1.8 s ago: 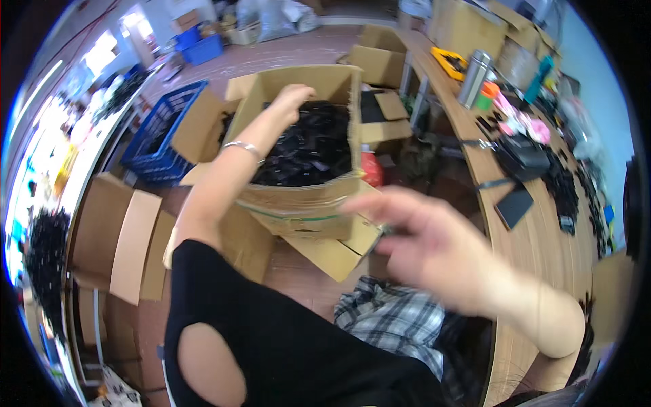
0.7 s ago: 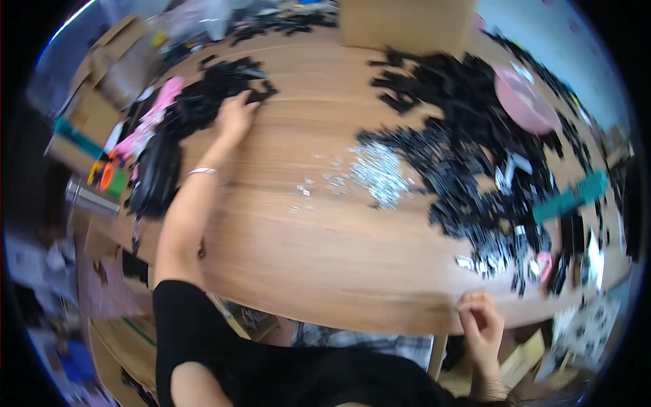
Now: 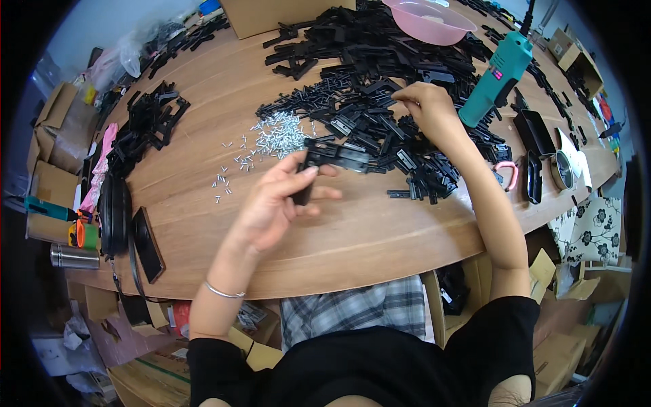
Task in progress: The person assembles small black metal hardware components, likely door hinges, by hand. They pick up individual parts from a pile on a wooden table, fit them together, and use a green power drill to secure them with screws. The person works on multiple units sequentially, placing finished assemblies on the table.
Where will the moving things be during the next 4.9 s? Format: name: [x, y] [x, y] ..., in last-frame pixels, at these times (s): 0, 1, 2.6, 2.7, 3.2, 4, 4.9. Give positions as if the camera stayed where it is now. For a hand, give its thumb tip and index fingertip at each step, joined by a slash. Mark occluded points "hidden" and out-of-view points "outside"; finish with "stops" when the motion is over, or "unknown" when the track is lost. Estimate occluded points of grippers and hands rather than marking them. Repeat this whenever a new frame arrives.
black L-shaped hinge: [317, 161] [330, 188] [215, 226] [204, 222] [179, 214] stops
black L-shaped hinge: hidden hidden hidden hidden hidden [342, 170] [312, 183]
left hand: [309, 169]/[320, 159] [323, 192]/[327, 170] [220, 224]/[215, 220] [202, 221]/[196, 219] [173, 137]/[162, 119] [324, 179]/[331, 162] [327, 195]/[330, 170]
right hand: [408, 99]/[399, 92] [342, 180]/[335, 172] [332, 227]/[309, 198] [333, 218]/[312, 190] [339, 170]/[331, 162] [392, 100]/[386, 94] [343, 184]/[340, 180]

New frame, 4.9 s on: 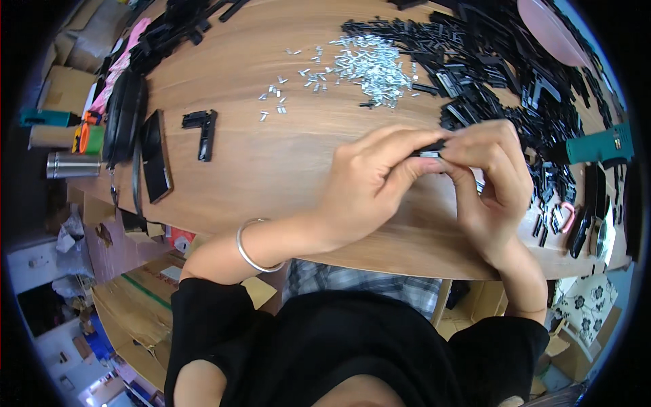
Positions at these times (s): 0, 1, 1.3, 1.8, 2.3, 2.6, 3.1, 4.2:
black L-shaped hinge: [435, 151] [284, 113] [183, 149] stops
black L-shaped hinge: hidden hidden hidden hidden [374, 105] [452, 155] [436, 153] [421, 140]
left hand: [423, 162]/[438, 134] [279, 99]/[279, 95] [198, 87]/[192, 92] [223, 2]/outside [354, 88]/[368, 81] [435, 142]/[438, 130] [421, 155]/[425, 131] [446, 151]/[434, 87]
right hand: [448, 158]/[455, 156] [447, 186]/[442, 132] [457, 158]/[453, 127] [507, 97]/[503, 84] [501, 98]/[505, 94] [504, 97]/[504, 85] [463, 139]/[460, 126] [446, 142]/[440, 118]

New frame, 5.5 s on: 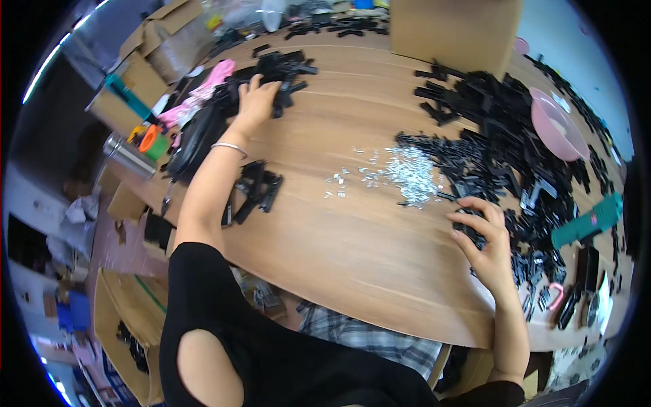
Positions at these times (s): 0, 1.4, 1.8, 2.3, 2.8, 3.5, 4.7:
black L-shaped hinge: hidden [443, 241] [440, 240] [446, 240] [463, 212] [436, 246] hidden
left hand: [267, 103]/[278, 84] [438, 245]/[447, 228] [439, 257]/[452, 230] [442, 250]/[457, 226] [472, 239]/[459, 190] [443, 265]/[448, 243] [281, 88]/[275, 82]
right hand: [458, 237]/[456, 218] [456, 242]/[458, 235] [455, 245]/[459, 241] [463, 245]/[461, 245] [478, 219]/[474, 197] [445, 244]/[440, 230] [475, 211]/[475, 204]

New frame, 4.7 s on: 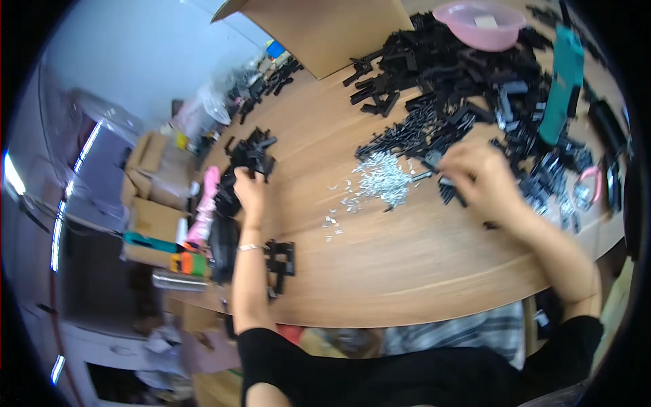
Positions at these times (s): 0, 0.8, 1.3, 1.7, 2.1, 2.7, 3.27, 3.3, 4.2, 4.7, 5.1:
black L-shaped hinge: hidden [439, 219] [422, 217] [435, 220] [435, 219] [443, 228] [444, 236] [444, 235] [434, 213] [425, 222] [424, 224]
left hand: [256, 173]/[249, 172] [442, 233]/[429, 193] [419, 225]/[413, 204] [423, 232]/[425, 211] [423, 230]/[428, 215] [429, 237]/[431, 223] [430, 243]/[432, 230] [430, 243]/[432, 230] [419, 222]/[421, 209] [432, 241]/[428, 209] [432, 234]/[426, 209]
right hand: [453, 171]/[449, 166] [489, 120]/[484, 117] [502, 124]/[494, 114] [502, 128]/[497, 122] [499, 134]/[491, 128] [538, 143]/[534, 138] [542, 121]/[536, 118] [540, 121]/[534, 118] [500, 118]/[488, 103] [439, 220]/[435, 217] [437, 222]/[431, 221]

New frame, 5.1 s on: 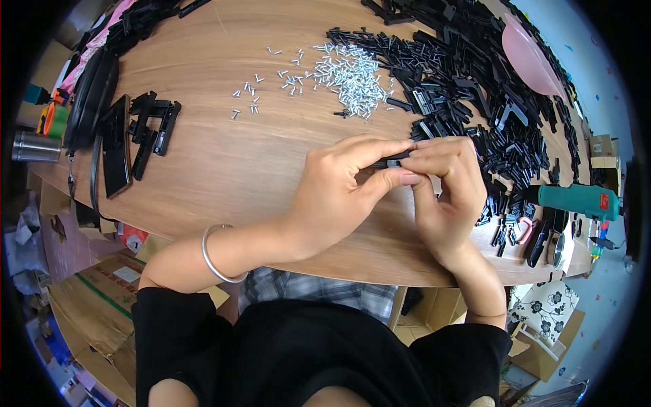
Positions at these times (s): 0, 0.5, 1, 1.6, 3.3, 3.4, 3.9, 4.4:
black L-shaped hinge: [144, 105] [144, 105] [144, 105] [144, 105] [144, 105] [144, 105] [144, 105] [159, 110]
black L-shaped hinge: [395, 161] [394, 154] [370, 266] [268, 236] [329, 243] [305, 206] [292, 197] [292, 197]
left hand: [401, 178]/[407, 144] [413, 168]/[410, 124] [346, 235]/[364, 238] [258, 248]/[269, 216] [327, 249]/[327, 222] [302, 203]/[297, 178] [206, 150]/[205, 130] [136, 110]/[141, 87]
right hand: [410, 167]/[415, 164] [416, 161]/[405, 141] [380, 52]/[371, 41] [339, 47]/[334, 34] [394, 221]/[384, 202] [436, 113]/[428, 99] [402, 65]/[398, 62] [411, 138]/[410, 122]

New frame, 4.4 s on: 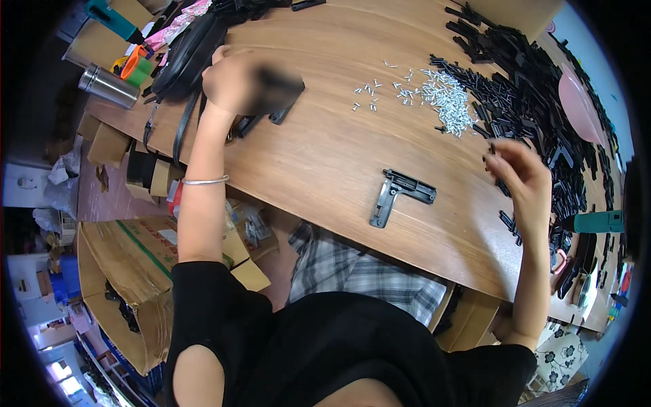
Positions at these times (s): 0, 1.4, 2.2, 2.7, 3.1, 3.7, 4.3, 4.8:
black L-shaped hinge: [288, 99] [288, 99] [288, 99] [288, 99] [288, 99] [297, 69] [438, 236] [452, 258]
black L-shaped hinge: [269, 85] [454, 259] [429, 288] [375, 194] [357, 167] stops
left hand: [247, 78]/[256, 60] [449, 268]/[462, 232] [411, 299]/[415, 268] [374, 196]/[369, 175] [345, 163]/[337, 146] [291, 78]/[296, 50] [443, 245]/[447, 221] [450, 275]/[457, 246]
right hand: [493, 159]/[492, 147] [472, 266]/[470, 217] [433, 265]/[416, 239] [459, 142]/[450, 125] [461, 70]/[453, 60] [485, 110]/[480, 97] [473, 252]/[480, 245] [459, 265]/[476, 262]

